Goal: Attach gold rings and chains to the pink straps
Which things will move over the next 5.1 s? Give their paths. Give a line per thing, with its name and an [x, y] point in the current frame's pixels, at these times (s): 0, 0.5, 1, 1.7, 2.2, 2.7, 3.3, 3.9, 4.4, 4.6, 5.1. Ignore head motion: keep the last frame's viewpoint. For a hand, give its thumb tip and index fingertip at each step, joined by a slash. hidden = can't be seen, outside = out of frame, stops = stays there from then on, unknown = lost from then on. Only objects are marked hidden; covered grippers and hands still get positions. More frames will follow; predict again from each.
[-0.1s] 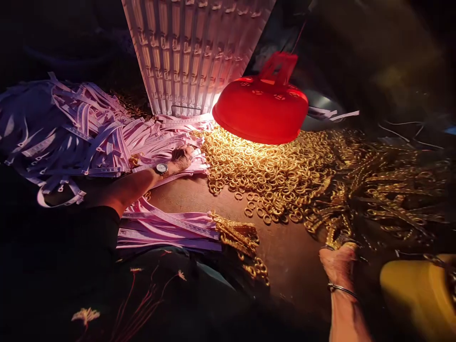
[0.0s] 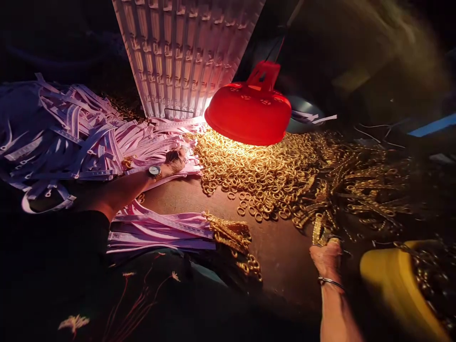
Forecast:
pink strap: [184, 155] [212, 185] [211, 187] [203, 176] [200, 172] [202, 180] [206, 184] [206, 184] [206, 178] [206, 176] [210, 182]
gold chain: hidden [261, 195] [221, 185] hidden hidden hidden hidden hidden hidden hidden hidden
gold ring: hidden hidden hidden hidden hidden [219, 181] [213, 184] [213, 190] [220, 175] [237, 170] [217, 181]
left hand: [191, 155]/[183, 163] [207, 193]/[210, 181] unknown

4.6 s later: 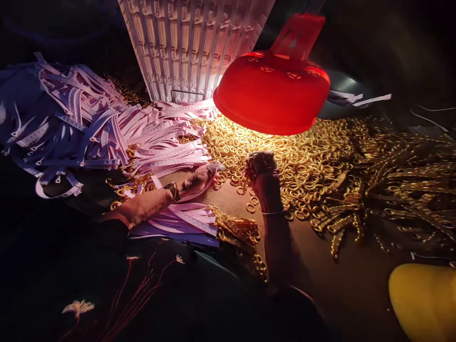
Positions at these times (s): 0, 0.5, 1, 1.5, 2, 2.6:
pink strap: [213, 169] [217, 175] [217, 178] [211, 209] [207, 225] [215, 198]
gold ring: [249, 163] [225, 175] [224, 189] [222, 206] [222, 219] hidden
left hand: [222, 163]/[220, 171] [228, 174]/[214, 178] [230, 183]/[219, 186] [221, 205]/[214, 206] [224, 226]/[212, 224] [206, 187]/[191, 184]
right hand: [253, 155]/[247, 159] [231, 168]/[222, 171] unknown

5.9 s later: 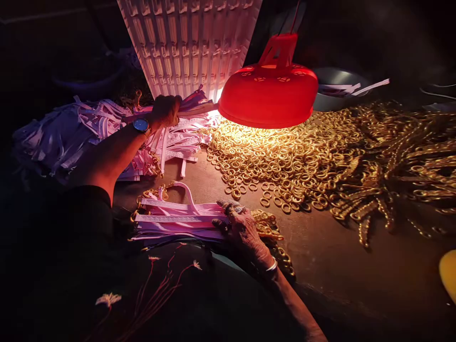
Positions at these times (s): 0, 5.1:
bunch of pink straps: [187, 107] [185, 147]
left hand: [184, 117]/[183, 107] [224, 186]/[224, 186]
right hand: [216, 217]/[218, 203] [261, 152]/[256, 157]

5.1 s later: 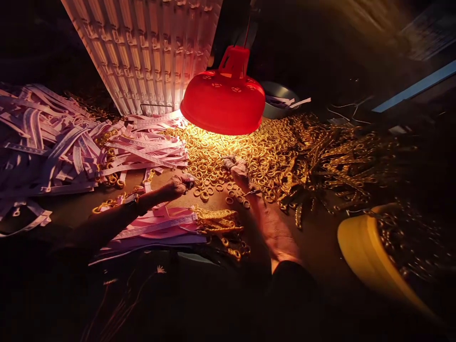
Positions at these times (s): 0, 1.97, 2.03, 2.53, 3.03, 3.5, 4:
pink strap: [185, 179] [191, 180] [189, 179] [187, 181] [191, 183] [193, 181] [185, 226]
gold ring: hidden [202, 175] [210, 168] [204, 180] [200, 183] [201, 181] [198, 213]
left hand: [191, 190]/[191, 189] [198, 182]/[193, 186] [199, 182]/[193, 186] [193, 175]/[194, 180] [199, 184]/[197, 185] [205, 187]/[202, 188] [198, 216]/[188, 221]
right hand: [224, 154]/[220, 158] [206, 172]/[205, 172] [215, 164]/[212, 166] [205, 174]/[208, 181] [202, 178]/[202, 185] [203, 170]/[203, 179] [187, 228]/[196, 220]

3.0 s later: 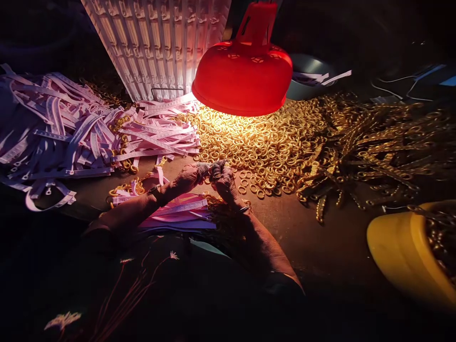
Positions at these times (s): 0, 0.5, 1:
pink strap: [202, 170] [204, 168] [195, 211]
gold ring: [211, 170] [213, 168] [208, 199]
left hand: [211, 171]/[208, 172] [216, 174]/[213, 175] [208, 202]/[198, 206]
right hand: [213, 164]/[213, 172] [214, 157]/[215, 166] [197, 213]/[207, 207]

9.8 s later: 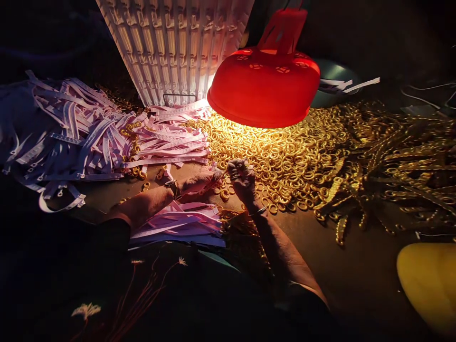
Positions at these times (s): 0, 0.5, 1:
gold ring: [229, 168] [227, 174] [225, 179]

